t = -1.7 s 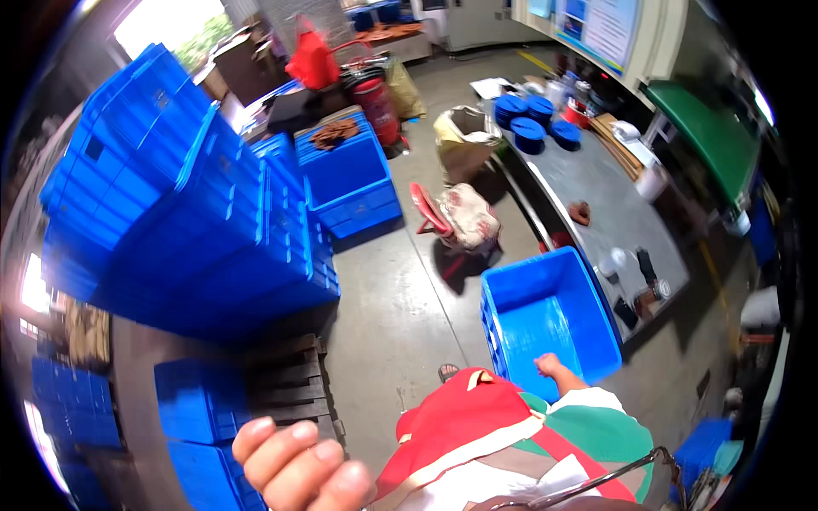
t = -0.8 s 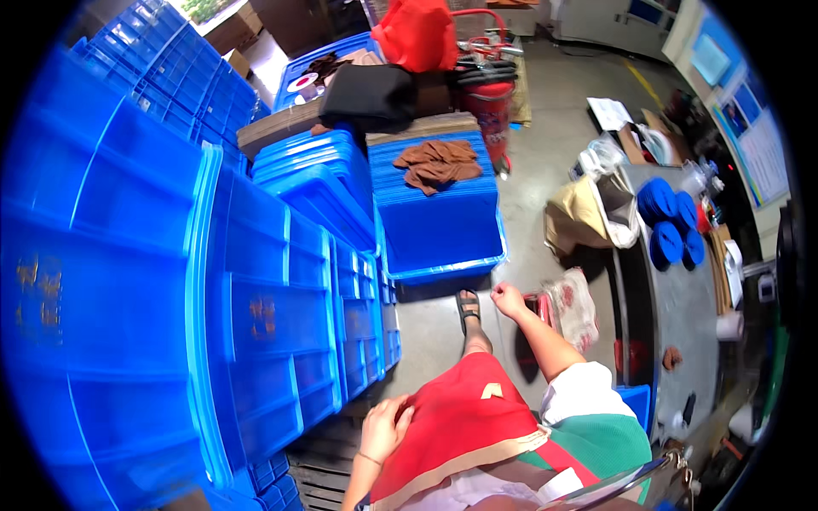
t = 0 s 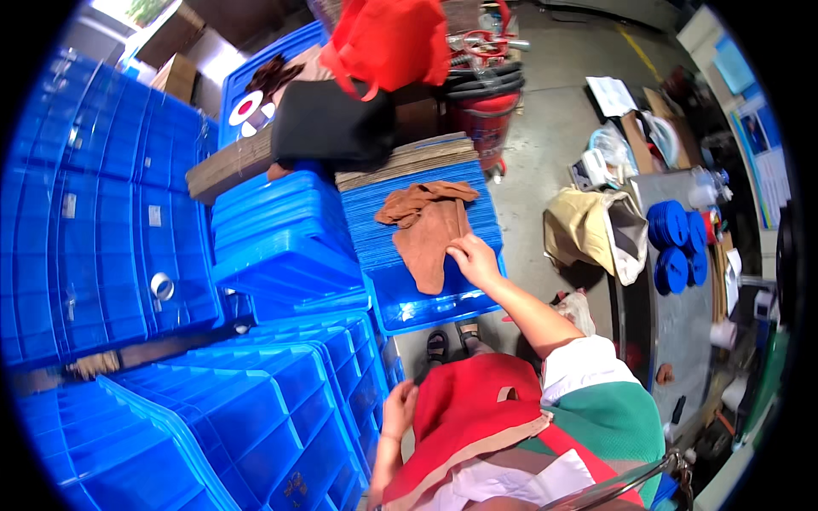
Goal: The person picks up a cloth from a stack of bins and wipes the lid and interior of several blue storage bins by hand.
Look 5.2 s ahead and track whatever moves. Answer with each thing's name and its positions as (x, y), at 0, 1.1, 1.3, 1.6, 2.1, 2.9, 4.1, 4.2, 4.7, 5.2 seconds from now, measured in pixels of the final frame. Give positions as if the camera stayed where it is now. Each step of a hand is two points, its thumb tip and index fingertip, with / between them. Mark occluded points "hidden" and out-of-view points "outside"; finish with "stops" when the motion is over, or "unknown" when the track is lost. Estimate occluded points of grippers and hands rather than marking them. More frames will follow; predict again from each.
brown cloth: (422, 199) (435, 224) (482, 275) (499, 330) (491, 398) outside outside outside outside outside
brown cloth: (429, 243) (457, 235) stops
left hand: (416, 388)/(412, 381) (434, 263)/(430, 258) (474, 308)/(472, 302) (487, 367)/(487, 350) (510, 406)/(526, 390) outside/(553, 509) outside outside outside outside
right hand: (451, 250)/(453, 245) (511, 346)/(515, 341) (503, 312)/(492, 316) (512, 319)/(496, 315) (520, 376)/(518, 360) outside outside outside outside outside

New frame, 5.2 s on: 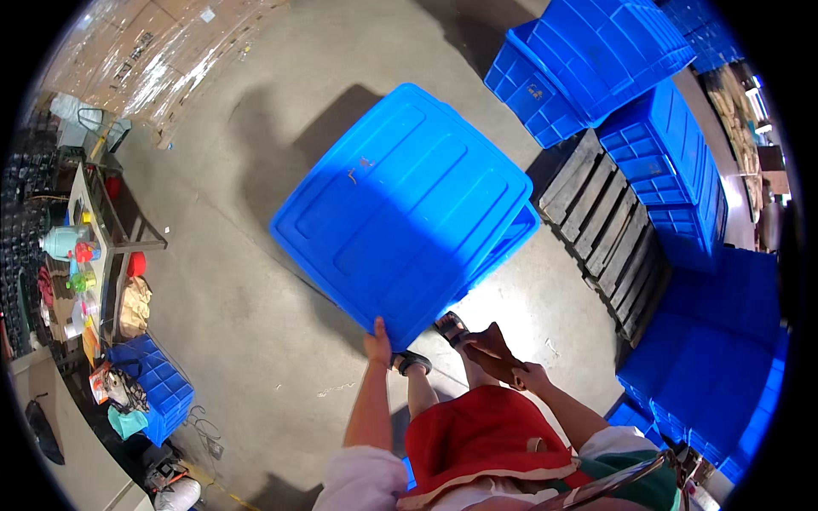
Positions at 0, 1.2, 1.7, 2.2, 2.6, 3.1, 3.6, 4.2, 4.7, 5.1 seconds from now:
brown cloth: (493, 354) (390, 235) stops
blue plastic bin lid: (400, 212) (417, 222) stops
pale teal thermos flask: (64, 241) (64, 241) (64, 241) (64, 241) (62, 240) (52, 253) (39, 309) (63, 209) (164, 242) (229, 278)
white thermos stopper: hidden (43, 243) (43, 243) (43, 243) (42, 242) (33, 273) (28, 253) hidden (87, 73) (134, 101)
left hand: (376, 317)/(378, 326) (249, 401)/(252, 405) (225, 386)/(233, 387) (164, 353)/(173, 351) (136, 301)/(144, 297) (111, 237)/(123, 235) (33, 288)/(36, 305) (119, 184)/(141, 167) (224, 115)/(233, 89) (187, 108)/(191, 102)
right hand: (514, 370)/(518, 379) (378, 331)/(391, 320) (202, 178)/(210, 177) (82, 216)/(89, 212) (77, 224)/(85, 220) (51, 245)/(56, 242) (26, 296)/(31, 294) (103, 250)/(107, 252) (179, 240)/(190, 262) (302, 267)/(288, 284)

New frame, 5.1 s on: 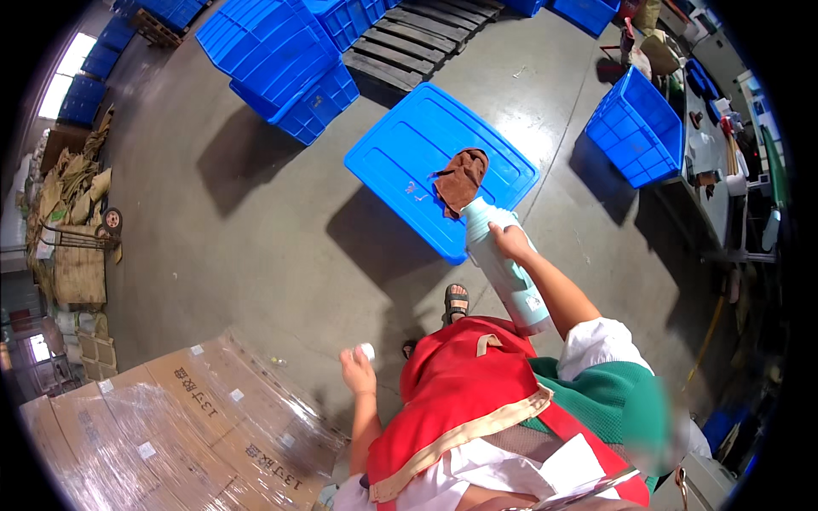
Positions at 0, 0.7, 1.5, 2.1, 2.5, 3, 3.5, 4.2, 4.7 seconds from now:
pale teal thermos flask: (505, 264) (507, 265) (467, 482) outside outside outside stops
white thermos stopper: (366, 351) (351, 374) (454, 470) outside outside outside hidden hidden hidden
left hand: (359, 349)/(352, 351) (340, 368)/(347, 371) (436, 368)/(450, 351) (449, 510)/(477, 503) (415, 436)/(421, 421) (378, 429)/(374, 417) (325, 403)/(323, 400) (292, 331)/(292, 332) (329, 192)/(327, 194)
right hand: (490, 223)/(503, 243) (492, 210)/(507, 233) (444, 409)/(447, 407) outside outside outside (442, 472)/(437, 473) (441, 291)/(449, 289) (454, 184)/(480, 181)

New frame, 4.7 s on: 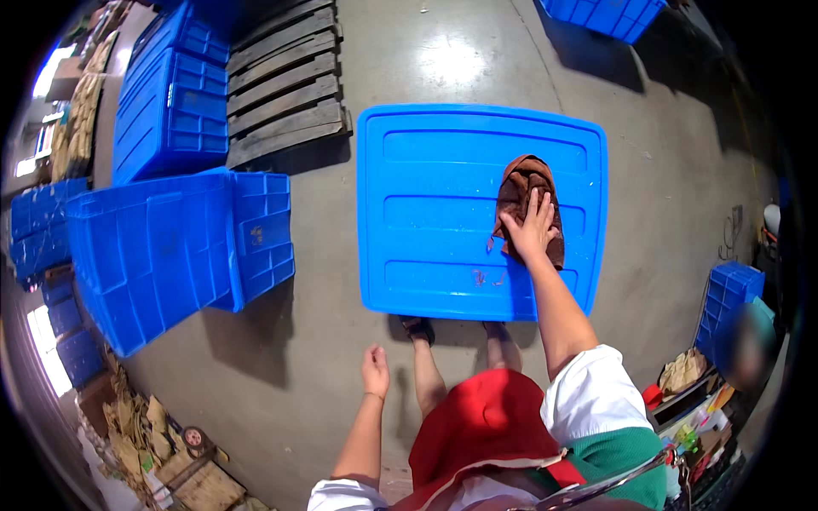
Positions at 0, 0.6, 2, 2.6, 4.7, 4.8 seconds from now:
brown cloth: (528, 208) (515, 221) (379, 145) (361, 221) (438, 121) (412, 127)
blue plastic bin lid: (479, 212) (466, 214) (459, 210) (438, 209) (458, 194) (460, 191)
left hand: (380, 350)/(377, 348) (346, 270)/(356, 271) (358, 271)/(370, 277) (339, 284)/(356, 273) (374, 237)/(373, 251) (372, 239)/(371, 251)
right hand: (508, 218)/(535, 191) (487, 234)/(502, 217) (372, 153)/(374, 136) (379, 238)/(378, 229) (466, 139)/(479, 127) (440, 140)/(452, 127)

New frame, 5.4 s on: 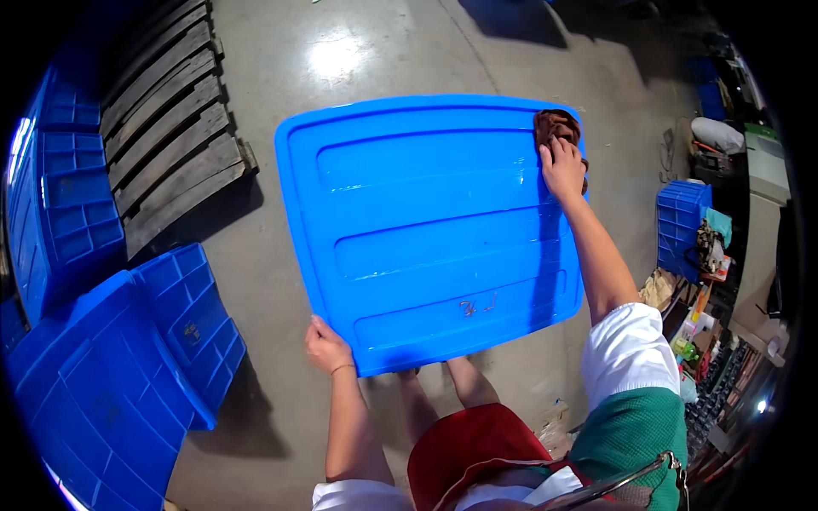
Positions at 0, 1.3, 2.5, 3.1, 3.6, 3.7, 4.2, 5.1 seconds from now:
brown cloth: (560, 143) (362, 233) (532, 222) (528, 223) (401, 241) (437, 228) (407, 310) (527, 293)
left hand: (317, 317)/(323, 323) (317, 316)/(325, 323) (318, 314)/(327, 324) (320, 314)/(328, 324) (318, 313)/(325, 323) (317, 314)/(325, 323) (311, 315)/(318, 320) (298, 320)/(296, 319)
right hand: (541, 151)/(550, 140) (341, 277)/(342, 254) (500, 238)/(508, 226) (494, 237)/(503, 228) (362, 280)/(369, 268) (410, 267)/(416, 255) (368, 360)/(367, 342) (531, 316)/(539, 309)

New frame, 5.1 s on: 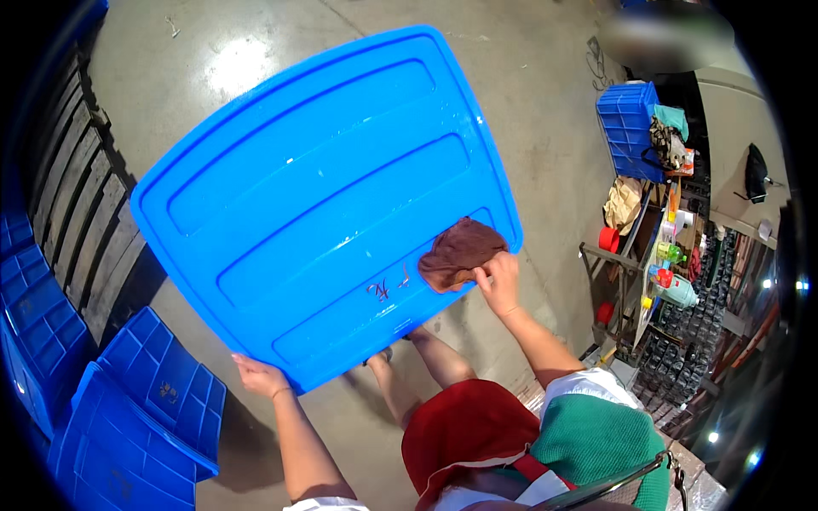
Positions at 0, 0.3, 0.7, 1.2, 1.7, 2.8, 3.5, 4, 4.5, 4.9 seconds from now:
brown cloth: (461, 253) (471, 189) (390, 63) (483, 218) (487, 221) (481, 294) (480, 311) (551, 306) (497, 292) (355, 335)
blue plastic bin lid: (335, 211) (330, 212) (334, 217) (351, 228) (355, 233) outside outside (593, 480) hidden (182, 477)
left hand: (234, 356)/(238, 353) (236, 356)/(241, 353) (236, 358)/(241, 356) (242, 345)/(235, 345) (246, 339)/(240, 346) unknown
right hand: (473, 276)/(480, 266) (484, 185)/(493, 156) (421, 71)/(428, 47) (492, 252)/(508, 230) (508, 243)/(508, 236) (505, 295)/(506, 288) (495, 312)/(498, 309) (556, 286)/(551, 285) (511, 291)/(512, 288) (380, 345)/(392, 335)

